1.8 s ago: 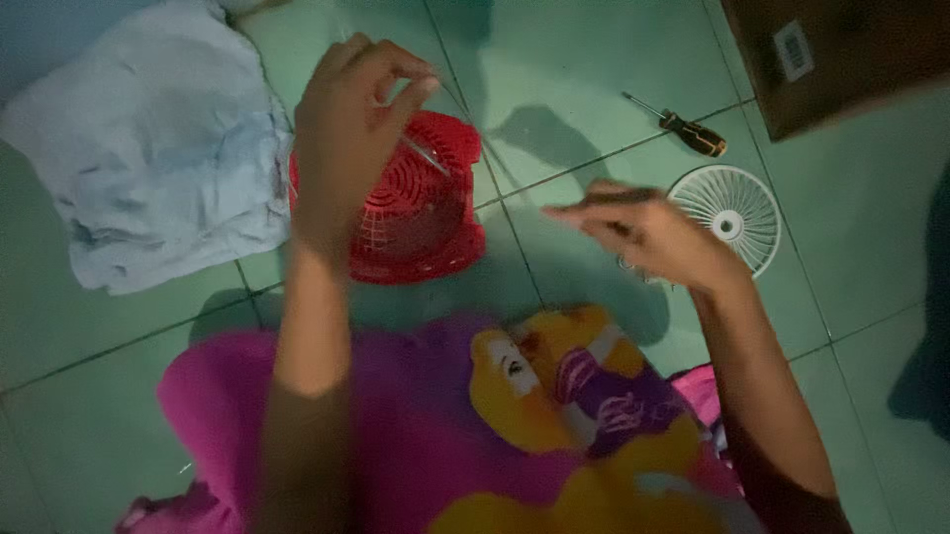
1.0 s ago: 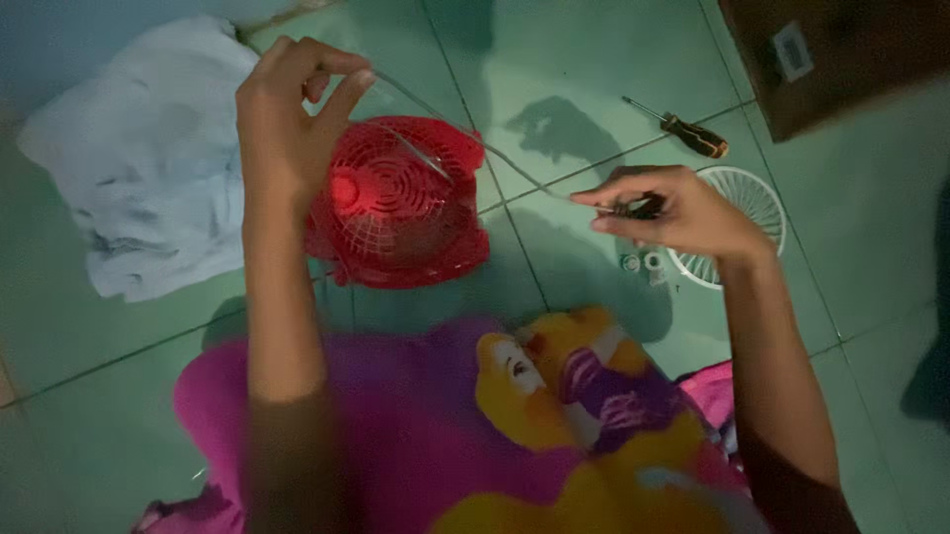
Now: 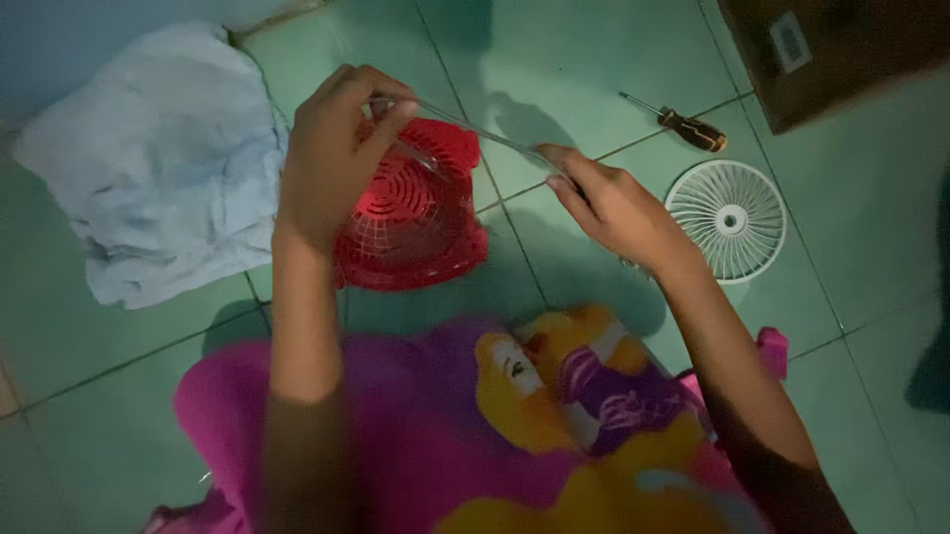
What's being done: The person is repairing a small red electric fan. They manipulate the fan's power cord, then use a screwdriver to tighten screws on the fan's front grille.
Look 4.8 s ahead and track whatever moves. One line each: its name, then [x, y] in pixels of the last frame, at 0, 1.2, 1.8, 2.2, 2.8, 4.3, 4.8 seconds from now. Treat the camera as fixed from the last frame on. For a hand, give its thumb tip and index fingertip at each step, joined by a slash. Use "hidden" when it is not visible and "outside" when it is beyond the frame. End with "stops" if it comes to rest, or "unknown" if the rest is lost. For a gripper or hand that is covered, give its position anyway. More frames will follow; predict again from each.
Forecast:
red car-shaped electric fan: [393, 203] [393, 203] [393, 203] [393, 203] [393, 203] [392, 194] [451, 199]
gray power cord: [475, 129] [485, 139] [501, 67] [625, 93] [492, 90] [532, 49] [549, 81]
left hand: [413, 105]/[407, 97] [442, 103]/[431, 95] [387, 125]/[409, 108] [602, 146]/[647, 102] [457, 63]/[459, 7] [315, 211]/[286, 198] [464, 200]/[443, 134]
right hand: [553, 188]/[545, 155] [529, 186]/[546, 186] [602, 87]/[607, 78] [553, 23]/[535, 16] [601, 132]/[594, 129] [602, 160]/[620, 106] [556, 223]/[557, 211]

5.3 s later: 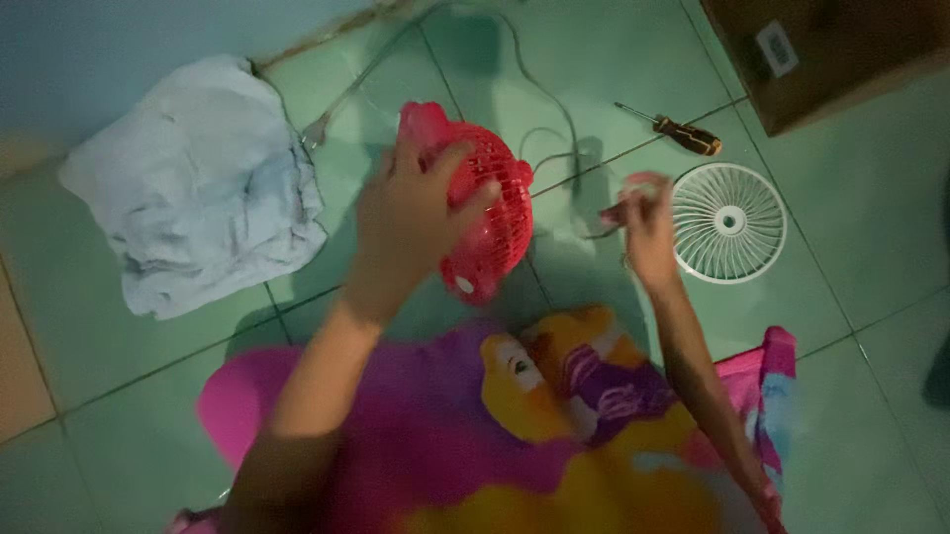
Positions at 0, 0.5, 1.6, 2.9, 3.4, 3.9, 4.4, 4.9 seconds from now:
red car-shaped electric fan: [469, 203] [469, 223] [483, 238] stops
gray power cord: [564, 116] [573, 92] [603, 64] [655, 91] [592, 122] [581, 86] [591, 75] [619, 47]
left hand: [485, 187]/[464, 149] [444, 180]/[436, 169] [489, 191]/[498, 186] [622, 114]/[656, 120] [550, 88]/[538, 92] [505, 66]/[516, 54] [546, 76]/[562, 61] [589, 46]/[589, 32]
right hand: [627, 195]/[626, 185] [625, 121]/[629, 112] [588, 105]/[608, 72] [628, 132]/[612, 142] [612, 138]/[604, 136] [619, 127]/[608, 129] [591, 106]/[617, 63] [637, 70]/[642, 84]

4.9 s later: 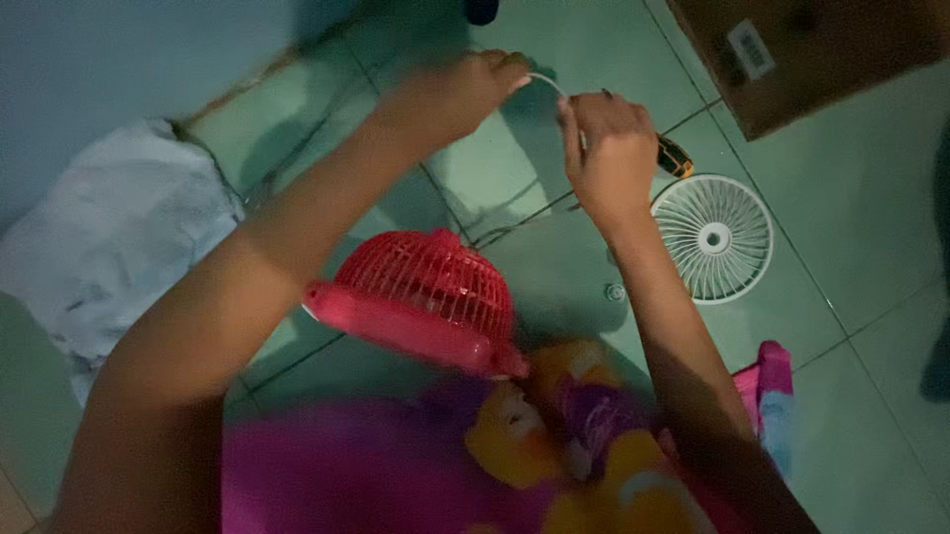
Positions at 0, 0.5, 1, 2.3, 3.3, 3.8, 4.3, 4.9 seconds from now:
gray power cord: [546, 80] [532, 86] [513, 98] [517, 86] [491, 99] [439, 103] [434, 88] [449, 79]
left hand: [513, 85]/[512, 71] [471, 82]/[461, 83] [482, 122]/[488, 120] [455, 110]/[457, 126] [397, 129]/[387, 131] [410, 112]/[397, 127] [410, 113]/[412, 104] [362, 120]/[361, 116]
right hand: [563, 105]/[571, 117] [576, 116]/[581, 130] [515, 106]/[525, 99] [564, 92]/[563, 89] [575, 116]/[570, 112] [468, 110]/[480, 105] [468, 108]/[454, 89] [513, 88]/[516, 80]

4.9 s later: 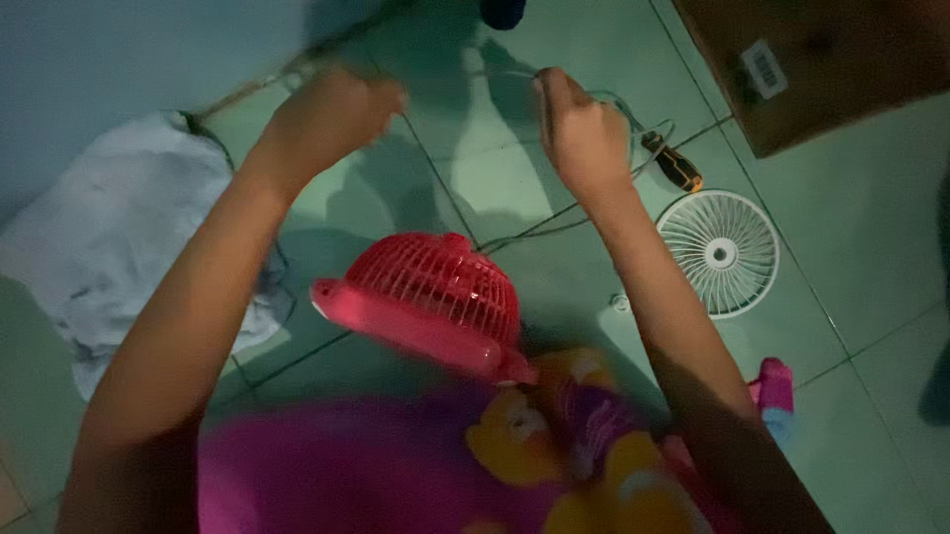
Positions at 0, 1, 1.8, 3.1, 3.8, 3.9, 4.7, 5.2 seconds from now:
gray power cord: [482, 76] [442, 67] [477, 54] [450, 86] [456, 127] [440, 133] [424, 134] [405, 150]
left hand: [394, 111]/[393, 107] [395, 109]/[391, 103] [397, 107]/[398, 128] [335, 114]/[336, 126] [325, 205]/[334, 222] [314, 189]/[320, 190] [251, 209]/[270, 219] [138, 232]/[153, 233]
right hand: [545, 88]/[548, 80] [480, 65]/[479, 52] [544, 41]/[543, 26] [557, 85]/[556, 76] [578, 82]/[576, 72] [574, 91]/[570, 80] [565, 84]/[575, 77] [580, 124]/[585, 128]

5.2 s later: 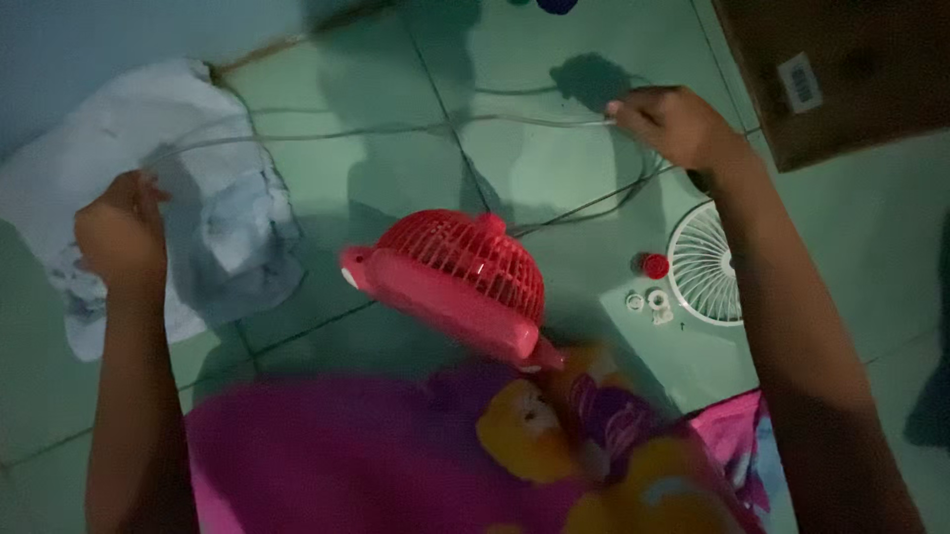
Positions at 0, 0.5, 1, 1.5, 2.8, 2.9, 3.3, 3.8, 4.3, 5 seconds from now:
gray power cord: [430, 126] [429, 118] [426, 116] [434, 137] [504, 23] [515, 20] [515, 20] [536, 81] [543, 67] [536, 49]
left hand: [141, 183]/[156, 186] [136, 193]/[147, 192] [121, 166]/[136, 172] [124, 181]/[137, 190] [363, 172]/[357, 167] [388, 142]/[386, 139] [451, 60]/[461, 29] [499, 86]/[513, 81] [504, 75]/[498, 73] [466, 48]/[462, 47]
right hand: [614, 118]/[616, 123] [607, 110]/[620, 104] [622, 111]/[635, 109] [677, 139]/[685, 149] [615, 171]/[628, 150] [619, 149]/[630, 131] [569, 86]/[588, 51] [567, 107]/[570, 96] [573, 98]/[583, 96] [598, 112]/[604, 116]

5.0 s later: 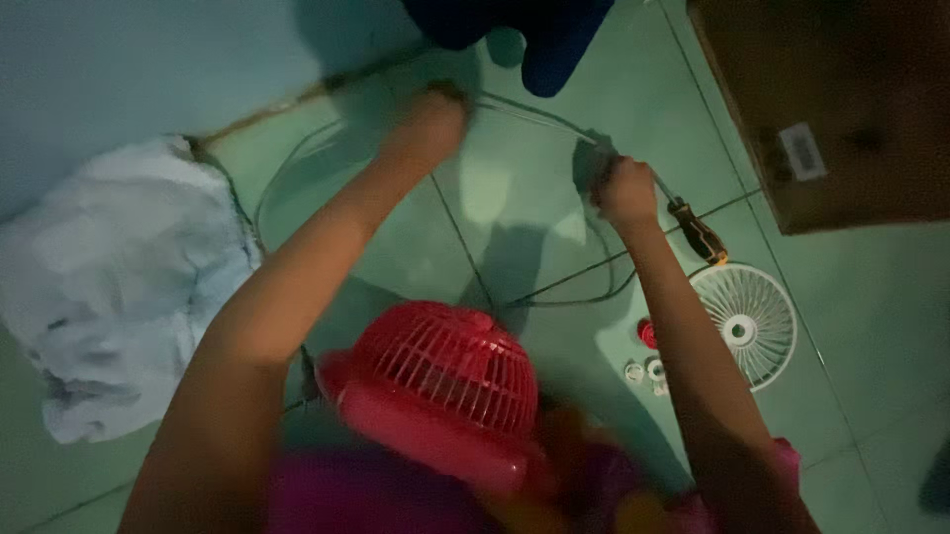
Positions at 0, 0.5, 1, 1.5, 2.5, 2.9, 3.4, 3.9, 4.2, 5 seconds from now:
red car-shaped electric fan: [435, 393] [435, 393] [435, 393] [438, 365] [471, 320] [478, 304] [474, 289] [485, 304] [491, 309] [492, 299]
gray power cord: [527, 114] [515, 108] [496, 114] [471, 145] stops
left hand: [455, 112]/[451, 110] [416, 107]/[413, 110] [400, 189]/[405, 184] [306, 302]/[336, 311] [383, 321]/[369, 309] [391, 311]/[378, 298] [394, 294]/[370, 279] [394, 298]/[389, 264] [411, 305]/[410, 264] [400, 302]/[403, 268]
right hand: [593, 174]/[600, 176] [622, 199]/[603, 205] [617, 244]/[638, 222] [597, 307]/[605, 298] [560, 352]/[569, 332] [568, 312]/[573, 313] [542, 332]/[560, 301] [571, 311]/[575, 296] [578, 319]/[576, 292] [579, 310]/[583, 299]

